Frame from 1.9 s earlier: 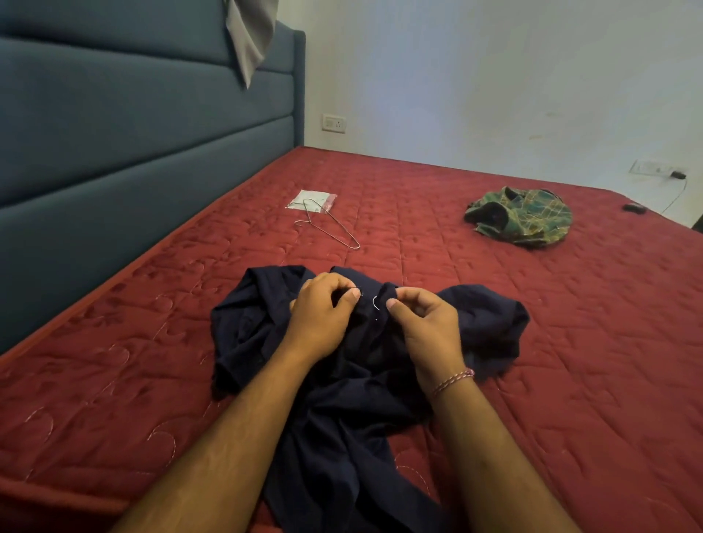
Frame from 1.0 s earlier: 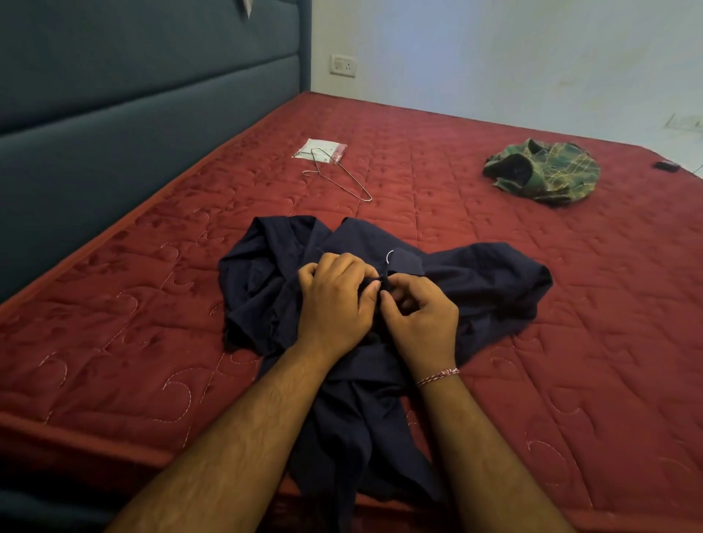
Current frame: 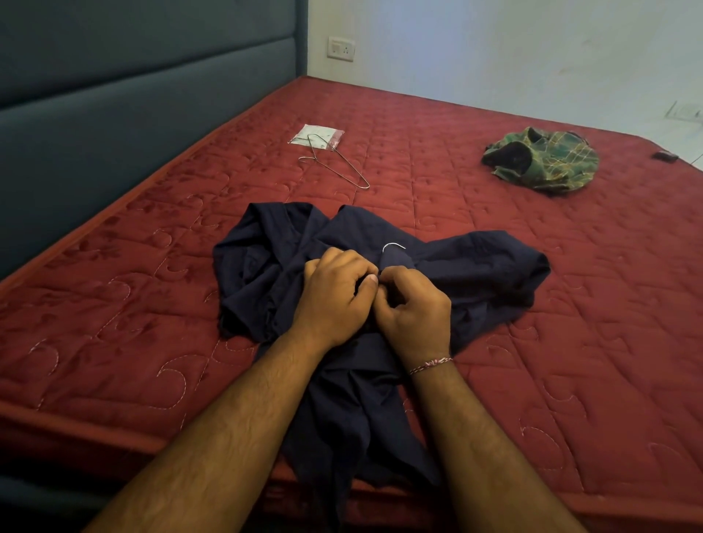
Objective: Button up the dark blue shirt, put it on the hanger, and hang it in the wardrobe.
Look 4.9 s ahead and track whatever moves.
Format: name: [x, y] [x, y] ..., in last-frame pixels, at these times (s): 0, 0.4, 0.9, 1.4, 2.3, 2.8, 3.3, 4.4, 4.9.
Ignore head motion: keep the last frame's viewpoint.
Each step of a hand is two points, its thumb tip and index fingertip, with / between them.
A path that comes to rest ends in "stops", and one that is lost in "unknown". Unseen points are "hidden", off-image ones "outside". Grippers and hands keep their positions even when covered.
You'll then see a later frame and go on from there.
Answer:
dark blue shirt: [371, 319] [373, 320] [378, 319] [381, 324] [411, 214] hidden hidden hidden hidden
wire hanger: [390, 247] [390, 247] [390, 247] [390, 247] [467, 27] hidden hidden hidden hidden
left hand: [373, 274]/[377, 282] [381, 282]/[390, 253] [379, 284]/[385, 264] [385, 291]/[386, 290] outside unknown
right hand: [384, 282]/[383, 284] [398, 279]/[402, 277] [413, 288]/[394, 273] [415, 283]/[411, 283] [511, 25]/[510, 22] unknown

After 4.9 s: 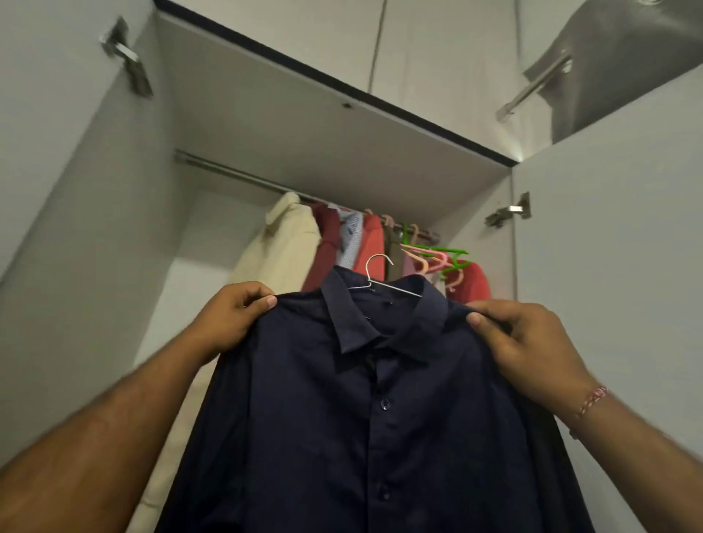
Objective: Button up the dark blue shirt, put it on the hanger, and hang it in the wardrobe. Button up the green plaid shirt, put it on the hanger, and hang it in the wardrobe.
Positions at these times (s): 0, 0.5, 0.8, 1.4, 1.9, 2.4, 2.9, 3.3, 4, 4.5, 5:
dark blue shirt: [373, 412] [236, 325] [233, 301] [254, 290] [236, 308] [217, 350] [197, 408] hidden hidden hidden hidden
wire hanger: [375, 282] [236, 214] [238, 213] [250, 202] [259, 193] hidden hidden hidden hidden hidden hidden
left hand: [271, 301]/[275, 314] [199, 258]/[199, 255] [224, 262]/[222, 263] [244, 251]/[244, 253] [246, 264]/[250, 258] [229, 287]/[239, 257] outside unknown
right hand: [469, 318]/[451, 314] [282, 223]/[282, 227] [269, 218]/[277, 213] [281, 197]/[289, 196] [275, 215]/[283, 212] [261, 270]/[278, 231] outside unknown

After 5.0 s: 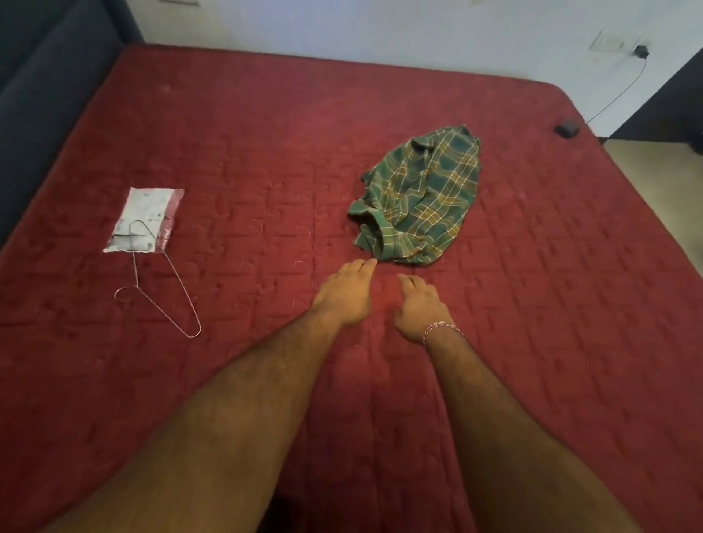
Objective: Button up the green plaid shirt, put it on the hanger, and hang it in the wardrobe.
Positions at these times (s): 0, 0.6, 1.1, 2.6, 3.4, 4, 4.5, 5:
green plaid shirt: [420, 198] [407, 184] [429, 212] [166, 486] outside outside outside outside
left hand: [359, 298]/[371, 259] [302, 259]/[310, 222] [370, 139]/[377, 135] unknown
right hand: [399, 312]/[401, 275] [361, 245]/[369, 238] [453, 164]/[466, 135] unknown

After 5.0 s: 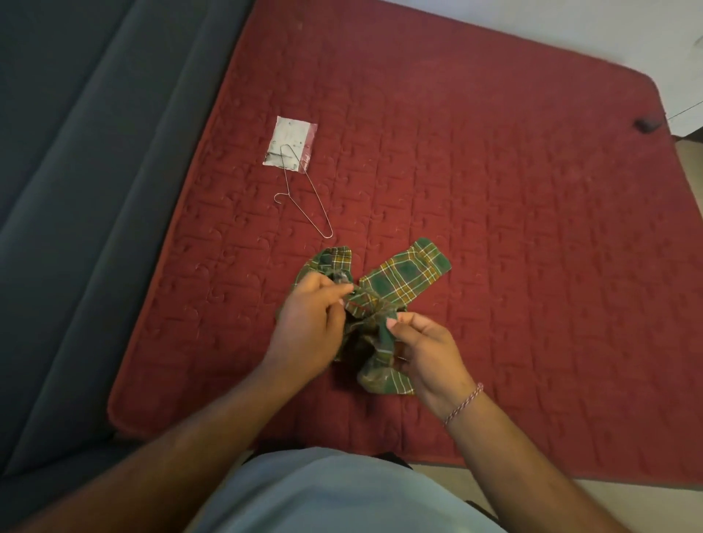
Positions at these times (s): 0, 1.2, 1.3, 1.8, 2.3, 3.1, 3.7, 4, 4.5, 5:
green plaid shirt: [368, 313] [456, 337] [458, 337] [460, 340] [464, 346] [482, 366] [454, 363] [443, 361] [446, 352] [429, 354]
left hand: [334, 297]/[350, 278] [456, 336]/[459, 307] [458, 339]/[458, 307] [461, 357]/[467, 318] [470, 365]/[493, 351] [467, 361]/[470, 359] [427, 351]/[420, 347] [356, 347]/[358, 344] [431, 347]/[433, 337] [420, 341]/[413, 321]
right hand: [383, 323]/[384, 326] [463, 339]/[471, 329] [463, 344]/[475, 334] [475, 357]/[477, 348] [486, 361]/[485, 359] [491, 368]/[466, 369] [457, 367]/[473, 383] [491, 327]/[499, 348] [468, 343]/[465, 335] [440, 337]/[441, 329]

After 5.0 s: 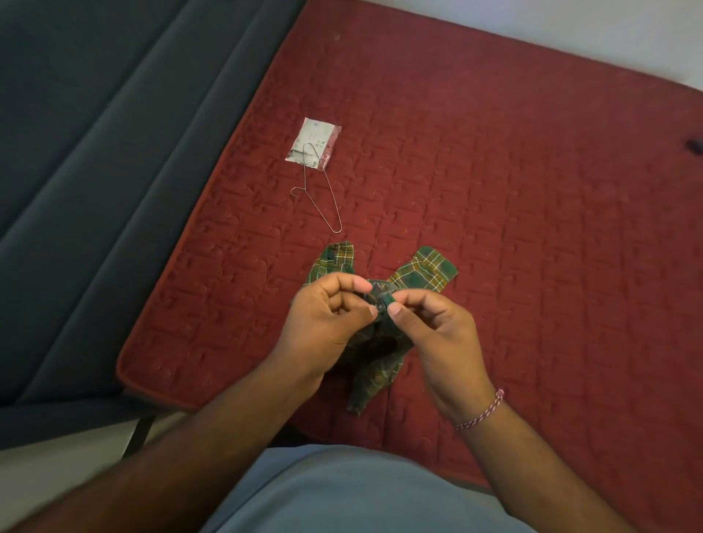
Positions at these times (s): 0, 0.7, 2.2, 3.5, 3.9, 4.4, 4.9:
green plaid shirt: [379, 324] [312, 307] [293, 286] [289, 294] [250, 294] [238, 295] [253, 302]
left hand: [373, 311]/[369, 291] [312, 294]/[327, 268] [285, 248]/[280, 238] [248, 245]/[255, 235] [260, 244]/[257, 237] [261, 249]/[259, 243] [272, 259]/[269, 254]
right hand: [391, 309]/[391, 301] [323, 299]/[318, 284] [299, 298]/[302, 271] [334, 285]/[332, 286] [299, 256]/[292, 251] [264, 251]/[269, 245] [279, 255]/[278, 247]

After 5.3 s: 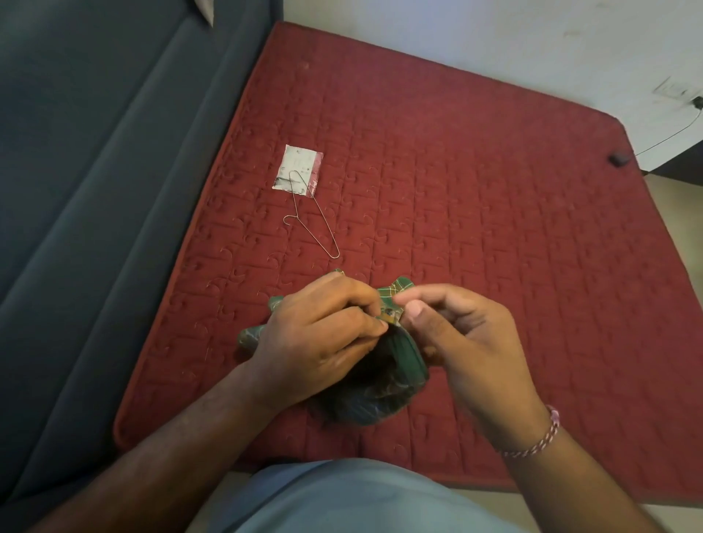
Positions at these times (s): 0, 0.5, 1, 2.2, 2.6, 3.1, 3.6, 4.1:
green plaid shirt: [371, 365] [337, 389] [341, 362] [354, 354] [437, 388] [523, 424] [572, 448] [563, 445]
left hand: [377, 311]/[366, 320] [374, 316]/[374, 311] [344, 288]/[329, 287] [316, 284]/[315, 278] [434, 312]/[431, 315] [514, 340]/[516, 342] [550, 361]/[544, 365] [546, 377]/[552, 376]
right hand: [407, 314]/[397, 309] [382, 330]/[384, 324] [381, 339]/[378, 345] [423, 339]/[415, 335] [485, 326]/[464, 321] [553, 363]/[541, 348] [585, 385]/[577, 365] [565, 389]/[587, 379]

